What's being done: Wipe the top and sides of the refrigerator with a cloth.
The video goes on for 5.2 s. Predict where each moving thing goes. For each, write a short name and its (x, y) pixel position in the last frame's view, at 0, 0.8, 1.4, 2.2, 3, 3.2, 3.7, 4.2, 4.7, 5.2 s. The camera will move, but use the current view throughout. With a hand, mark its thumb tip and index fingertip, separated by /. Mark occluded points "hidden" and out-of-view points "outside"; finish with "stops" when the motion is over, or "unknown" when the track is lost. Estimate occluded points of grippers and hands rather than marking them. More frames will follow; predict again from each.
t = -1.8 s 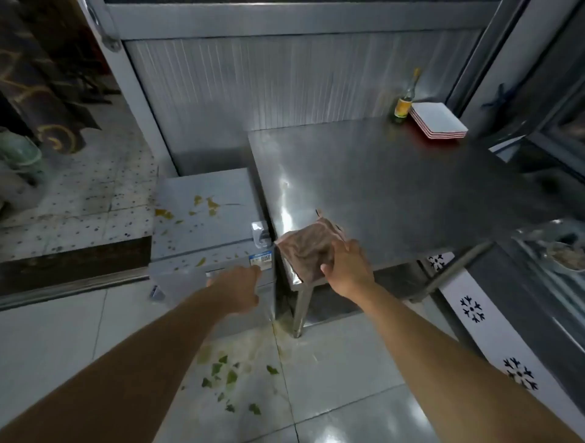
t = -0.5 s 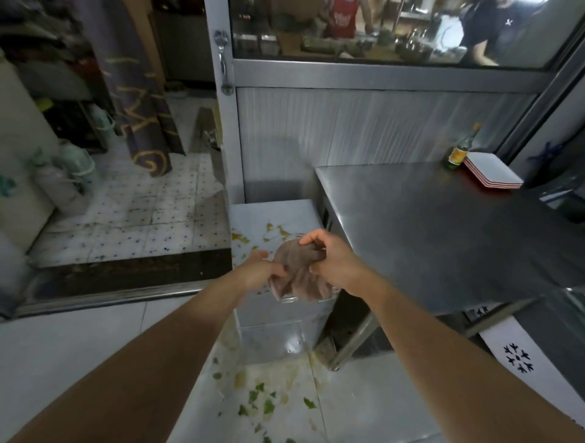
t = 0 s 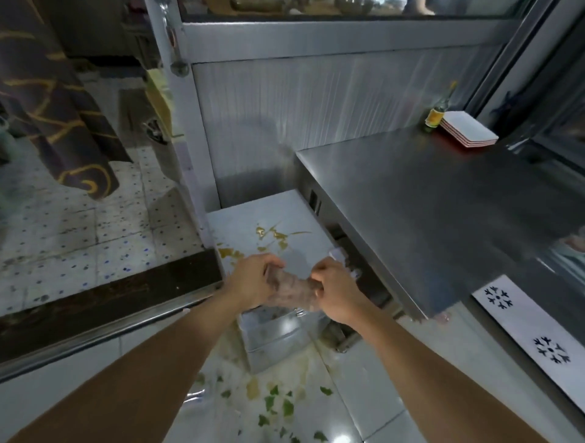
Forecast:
pinkish-brown cleaning cloth: (293, 290) (313, 236) (308, 239) (300, 227) (270, 221) (285, 209) (265, 217) (220, 221) (228, 240) (257, 235)
left hand: (272, 283)/(283, 268) (288, 236)/(291, 220) (260, 215)/(263, 204) (241, 217)/(247, 210) (228, 223)/(239, 208) (210, 230)/(221, 214) (208, 234)/(213, 217) (190, 242)/(190, 221) (197, 238)/(199, 222) (214, 236)/(216, 217)
right hand: (315, 287)/(308, 280) (326, 254)/(316, 226) (306, 235)/(300, 222) (296, 221)/(296, 211) (264, 221)/(258, 210) (275, 206)/(276, 192) (256, 215)/(256, 201) (206, 224)/(204, 212) (215, 255)/(209, 247) (245, 236)/(244, 222)

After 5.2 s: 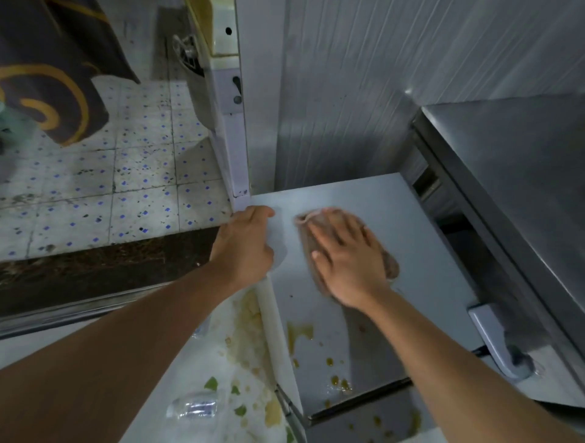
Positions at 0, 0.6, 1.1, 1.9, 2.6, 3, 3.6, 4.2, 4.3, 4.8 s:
pinkish-brown cleaning cloth: (336, 250) (404, 256) (405, 214) (456, 303) (368, 320) (338, 317) (310, 318) (327, 366) (331, 368) (423, 383)
left hand: (265, 243)/(272, 208) (316, 237)/(330, 208) (328, 234)/(334, 203) (336, 264)/(357, 238) (292, 271)/(315, 246) (285, 279)/(302, 251) (239, 291)/(263, 239) (256, 317)/(276, 263) (270, 324)/(300, 277) (308, 341)/(336, 305)
right hand: (317, 250)/(315, 221) (384, 246)/(386, 218) (381, 205)/(388, 181) (430, 298)/(442, 264) (344, 336)/(338, 290) (307, 317)/(314, 277) (275, 333)/(281, 281) (293, 393)/(299, 329) (290, 382)/(299, 325) (383, 371)/(402, 323)

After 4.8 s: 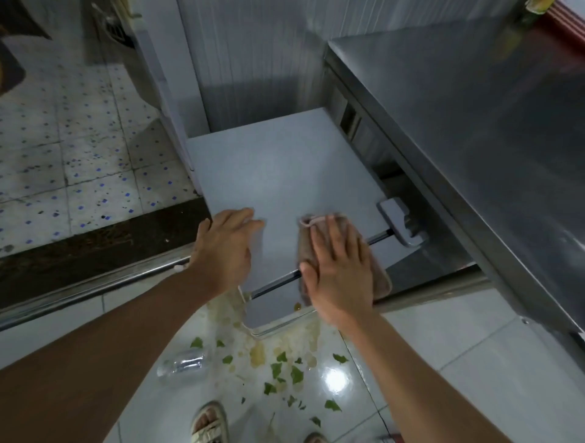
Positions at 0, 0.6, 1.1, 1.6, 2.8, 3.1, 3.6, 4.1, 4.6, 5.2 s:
pinkish-brown cleaning cloth: (338, 258) (381, 216) (394, 227) (373, 246) (282, 297) (330, 283) (348, 273) (372, 264) (368, 262) (404, 253)
left hand: (242, 244)/(264, 214) (285, 221)/(303, 201) (285, 221)/(301, 204) (242, 245)/(258, 222) (200, 284)/(216, 251) (203, 311)/(213, 277) (267, 319)/(267, 291) (277, 319)/(270, 301) (279, 315)/(267, 293) (273, 310)/(276, 304)
right hand: (305, 255)/(321, 219) (357, 204)/(371, 183) (375, 219)/(381, 194) (353, 244)/(362, 212) (284, 322)/(259, 293) (315, 306)/(311, 261) (338, 290)/(334, 251) (359, 275)/(358, 240) (357, 271)/(357, 247) (399, 255)/(408, 238)

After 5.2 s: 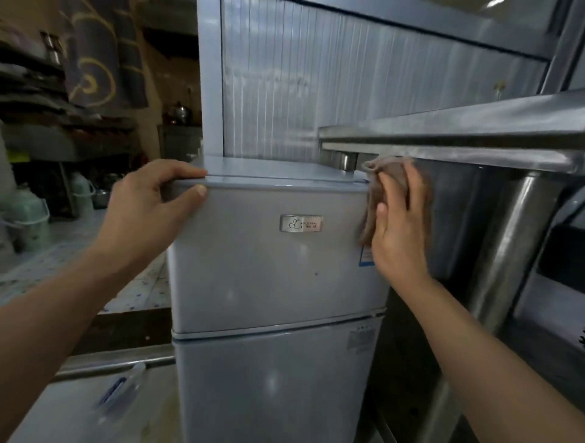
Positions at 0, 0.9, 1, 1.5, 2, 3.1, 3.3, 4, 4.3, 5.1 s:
pinkish-brown cleaning cloth: (388, 201) (366, 227) (330, 232) (284, 229) (262, 229) (256, 266) (273, 312) (305, 265) (367, 247) (357, 297)
left hand: (202, 183)/(207, 168) (191, 255)/(174, 185) (190, 255)/(174, 185) (180, 258)/(167, 180) (167, 273)/(133, 194) (177, 294)/(160, 246) (203, 290)/(167, 239) (205, 286)/(178, 262) (203, 287)/(176, 263) (200, 317)/(177, 306)
right hand: (382, 205)/(383, 171) (339, 228)/(359, 189) (303, 235)/(322, 192) (247, 241)/(257, 194) (224, 247)/(235, 196) (225, 290)/(218, 247) (254, 335)/(236, 302) (265, 275)/(293, 230) (336, 246)/(371, 214) (328, 298)/(364, 277)

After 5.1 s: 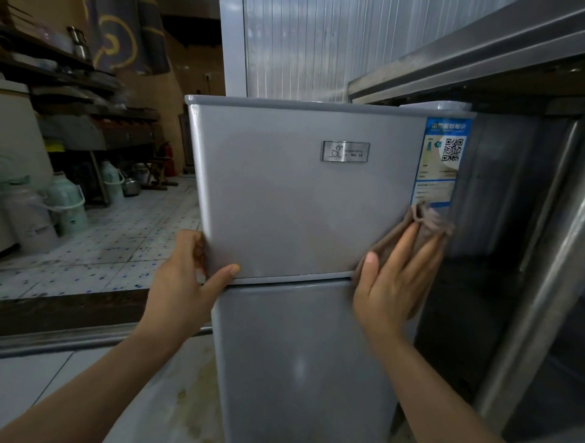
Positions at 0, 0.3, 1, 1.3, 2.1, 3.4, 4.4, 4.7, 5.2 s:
pinkish-brown cleaning cloth: (407, 245) (321, 243) (290, 237) (277, 203) (312, 275) (424, 271) (326, 314) (391, 304) (247, 288)
left hand: (235, 264)/(210, 251) (236, 264)/(210, 251) (207, 293)/(213, 254) (196, 309)/(200, 254) (192, 320)/(189, 270) (223, 270)/(212, 269) (220, 326)/(215, 321) (222, 327)/(215, 324) (171, 358)/(183, 329)
right hand: (374, 246)/(414, 224) (275, 256)/(307, 211) (261, 256)/(257, 205) (245, 215)/(244, 167) (288, 294)/(274, 269) (401, 273)/(431, 248) (285, 326)/(302, 288) (359, 302)/(392, 279) (221, 313)/(204, 284)

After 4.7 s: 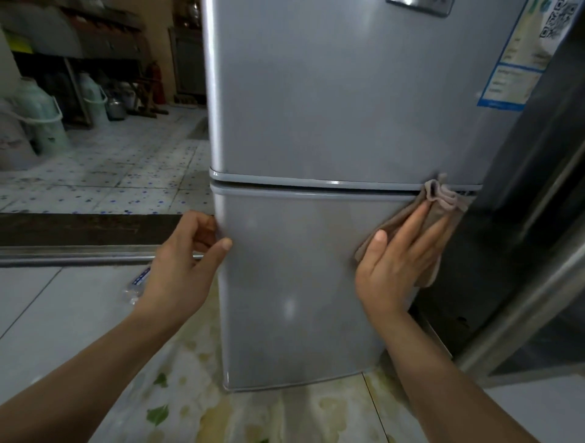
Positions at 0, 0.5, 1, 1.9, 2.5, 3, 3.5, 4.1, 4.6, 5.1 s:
pinkish-brown cleaning cloth: (420, 228) (259, 193) (258, 299) (340, 257) (335, 276) (338, 301) (379, 300) (419, 288) (388, 336) (386, 292)
left hand: (226, 238)/(219, 234) (168, 265)/(180, 235) (165, 298)/(180, 267) (236, 278)/(217, 270) (237, 276)/(218, 269) (237, 277)/(218, 270) (237, 280)/(218, 272) (234, 282)/(220, 271) (230, 313)/(221, 302) (229, 312)/(220, 301)
right hand: (384, 225)/(425, 202) (226, 221)/(207, 183) (264, 318)/(213, 307) (321, 274)/(311, 245) (304, 291)/(320, 272) (338, 318)/(325, 294) (373, 311)/(379, 294) (410, 289)/(450, 261) (392, 329)/(402, 315) (371, 300)/(402, 283)

